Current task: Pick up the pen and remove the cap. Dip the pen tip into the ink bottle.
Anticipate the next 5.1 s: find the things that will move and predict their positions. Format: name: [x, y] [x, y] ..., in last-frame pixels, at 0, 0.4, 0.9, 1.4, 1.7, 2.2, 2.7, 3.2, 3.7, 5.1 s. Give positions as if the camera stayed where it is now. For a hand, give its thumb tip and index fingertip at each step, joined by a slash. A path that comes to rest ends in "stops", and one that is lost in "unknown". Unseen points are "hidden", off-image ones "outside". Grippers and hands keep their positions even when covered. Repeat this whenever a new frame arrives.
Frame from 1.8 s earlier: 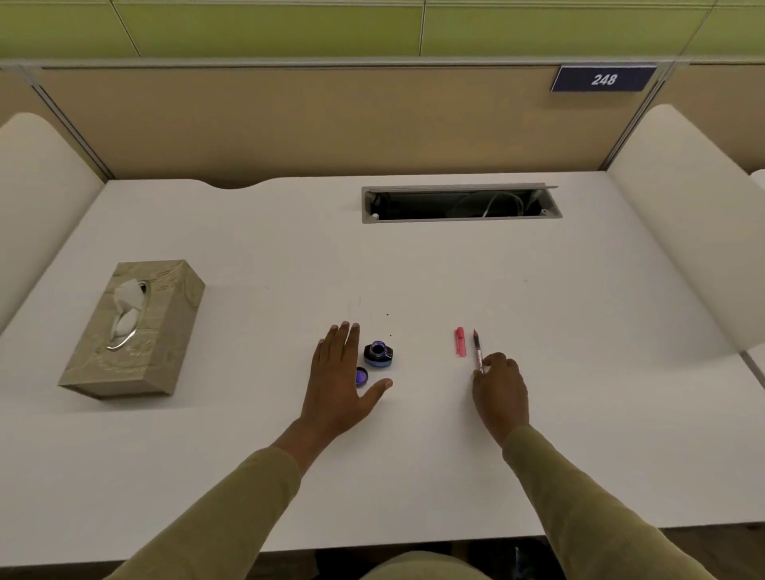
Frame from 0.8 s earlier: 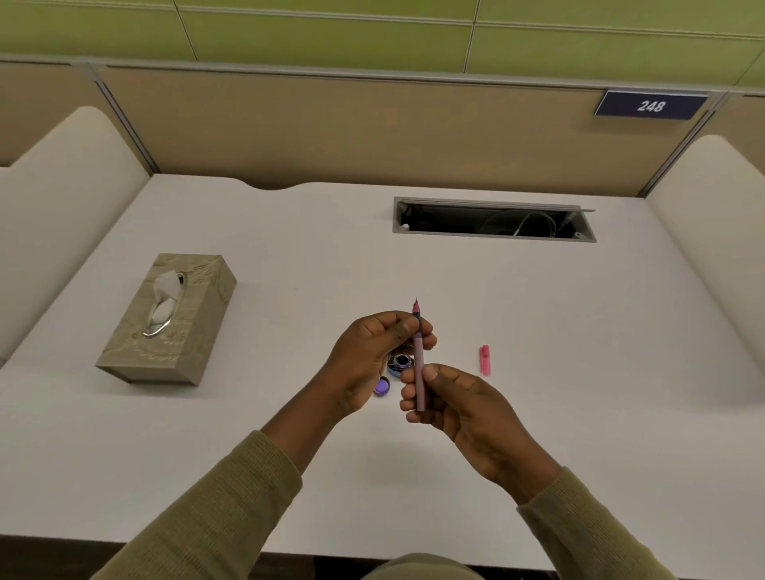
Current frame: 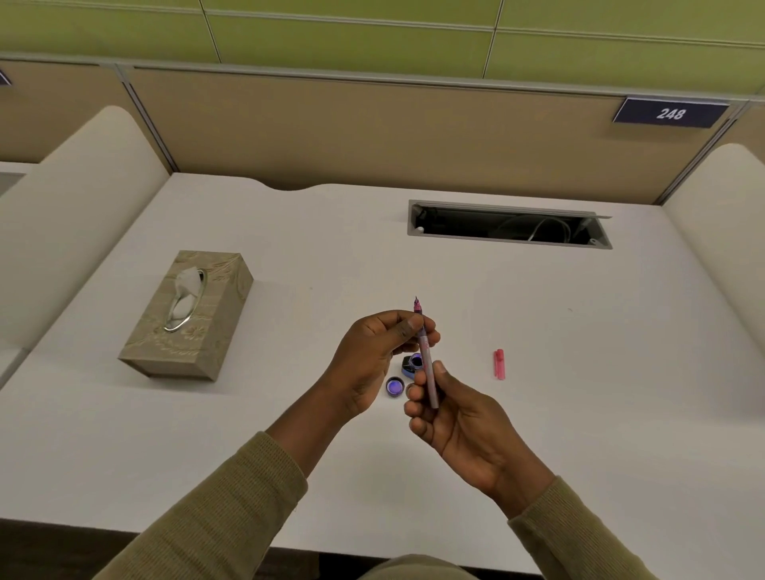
pink fountain pen (nib and ink converter): [423, 335] [421, 334] [426, 336] [437, 339] [442, 341] [448, 343] [449, 342] [432, 333] [429, 347] [436, 341]
translucent pink pen barrel: [430, 379] [427, 375] [432, 384] [443, 387] [448, 390] [455, 393] [457, 396] [452, 414] [520, 391] hidden
left hand: [414, 320]/[432, 325] [413, 321]/[432, 325] [418, 321]/[436, 326] [426, 324]/[448, 329] [431, 325]/[451, 330] [437, 326]/[457, 332] [438, 325]/[458, 330] [419, 308]/[437, 310] [417, 322]/[434, 327] [420, 320]/[435, 318]
right hand: [434, 366]/[409, 379] [426, 367]/[405, 369] [439, 361]/[401, 366] [441, 374]/[414, 366] [449, 372]/[425, 368] [460, 371]/[423, 375] [462, 371]/[429, 368] [454, 400]/[434, 403] [518, 393]/[518, 396] [474, 365]/[459, 370]

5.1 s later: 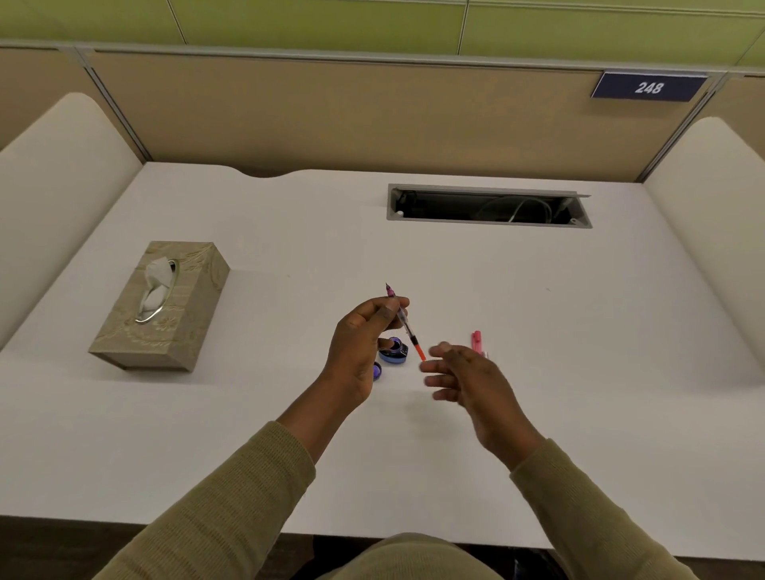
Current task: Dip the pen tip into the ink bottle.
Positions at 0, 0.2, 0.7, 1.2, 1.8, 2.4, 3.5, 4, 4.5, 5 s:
left hand: [389, 303]/[404, 300] [387, 297]/[402, 293] [383, 313]/[387, 309] [394, 337]/[396, 332] stops
right hand: [444, 346]/[431, 352] [432, 335]/[420, 335] [441, 306]/[437, 307] [411, 304]/[407, 307] [399, 303]/[402, 299] [400, 304]/[405, 304] [407, 302]/[401, 305] [404, 301]/[401, 303] stops

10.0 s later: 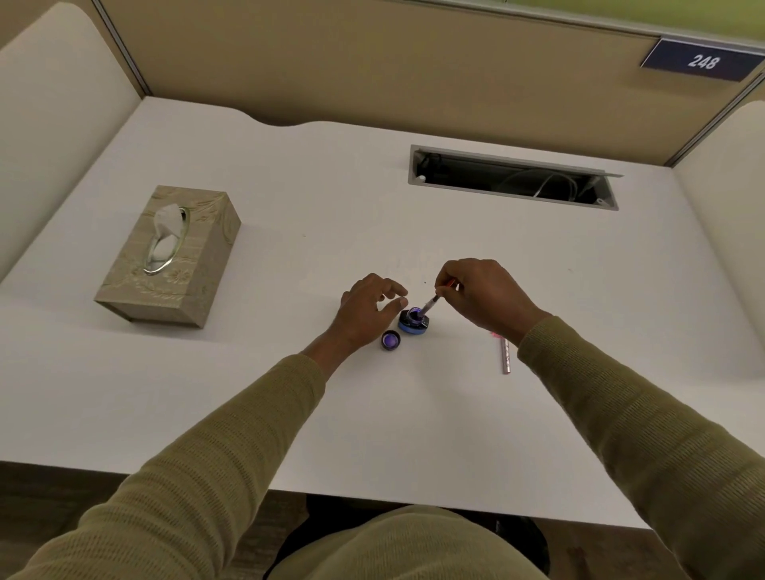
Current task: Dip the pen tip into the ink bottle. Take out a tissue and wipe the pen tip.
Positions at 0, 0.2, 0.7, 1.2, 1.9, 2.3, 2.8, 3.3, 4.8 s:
pink fountain pen (nib and ink converter): [434, 300] [436, 302] [442, 306] [446, 317] [442, 322] stops
white tissue: [167, 228] [167, 228] [167, 228] [167, 228] [167, 228] [163, 223] [170, 219] [155, 214] [281, 276]
left hand: [405, 299]/[407, 295] [400, 301]/[403, 297] [396, 305]/[398, 303] [378, 306]/[381, 303] [212, 252]/[216, 250] [164, 236]/[140, 219] [164, 222]/[164, 215] [145, 195]/[138, 195] [263, 258]/[258, 245]
right hand: [443, 287]/[442, 289] [449, 288]/[446, 291] [458, 297]/[454, 301] [467, 316]/[462, 319] [462, 322]/[457, 325] [461, 323]/[456, 326] [458, 325]/[454, 328] stops

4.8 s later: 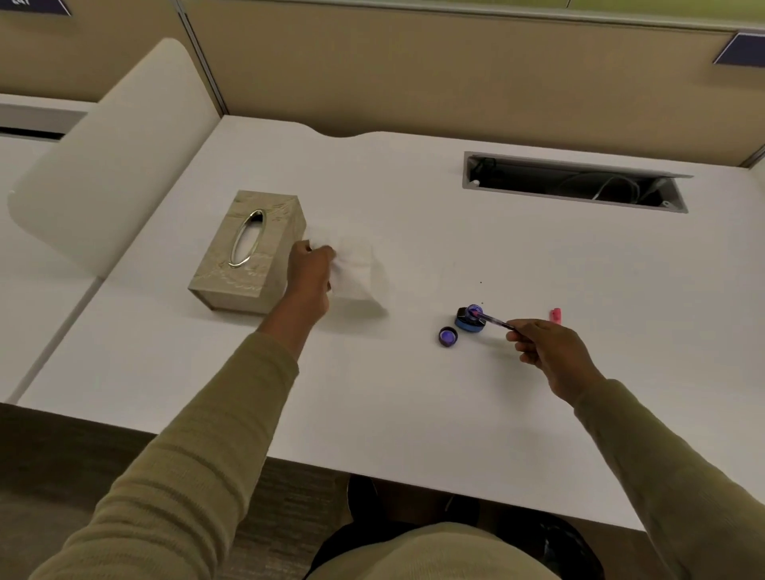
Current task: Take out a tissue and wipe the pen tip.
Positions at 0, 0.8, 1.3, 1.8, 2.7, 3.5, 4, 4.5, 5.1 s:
pink fountain pen (nib and ink converter): [500, 323] [455, 294] [447, 292] [435, 297] [428, 303] [429, 288] [432, 291] [431, 304] [435, 301]
white tissue: [350, 270] [399, 295] [398, 293] [397, 281] [389, 256] [383, 286] [411, 293] [405, 277] [415, 269]
left hand: [335, 253]/[330, 241] [384, 278]/[384, 267] [371, 277]/[386, 266] [362, 277]/[382, 260] [392, 276]/[397, 265] [374, 274]/[370, 264] [381, 285]/[396, 276] [392, 285]/[408, 279] [397, 285]/[402, 276]
right hand: [519, 325]/[508, 326] [478, 299]/[463, 298] [476, 296]/[462, 290] [457, 305]/[443, 301] [440, 301]/[426, 301] [452, 301]/[444, 294] [457, 304]/[450, 297] [437, 312]/[439, 309] [449, 304]/[435, 319]

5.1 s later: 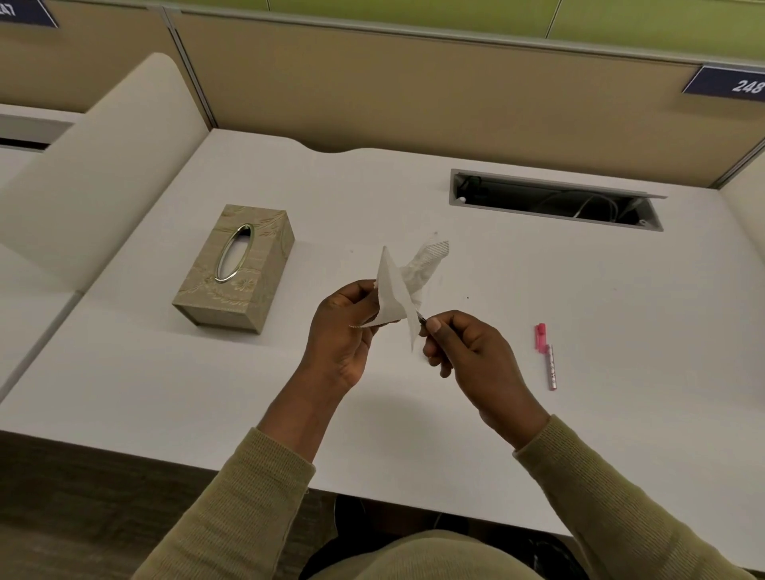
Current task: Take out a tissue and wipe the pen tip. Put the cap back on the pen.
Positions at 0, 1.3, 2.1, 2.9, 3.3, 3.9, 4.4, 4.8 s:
pink fountain pen (nib and ink converter): [422, 319] [432, 326] [434, 324] [447, 323] [462, 326] [495, 336] [497, 328] [497, 329]
white tissue: [402, 287] [416, 307] [417, 304] [392, 331] [421, 328] [460, 329] [464, 318] [465, 318]
left hand: [384, 302]/[389, 294] [394, 310]/[405, 295] [395, 294]/[398, 287] [385, 313]/[396, 306] [446, 311]/[419, 343] [493, 327]/[485, 336] [491, 316]/[484, 326] [492, 316]/[484, 324]
right hand: [436, 322]/[422, 337] [438, 333]/[437, 339] [440, 331]/[431, 336] [458, 338]/[444, 343] [473, 344]/[454, 346] [514, 346]/[491, 348] [542, 363]/[562, 360] [555, 374]/[560, 376]

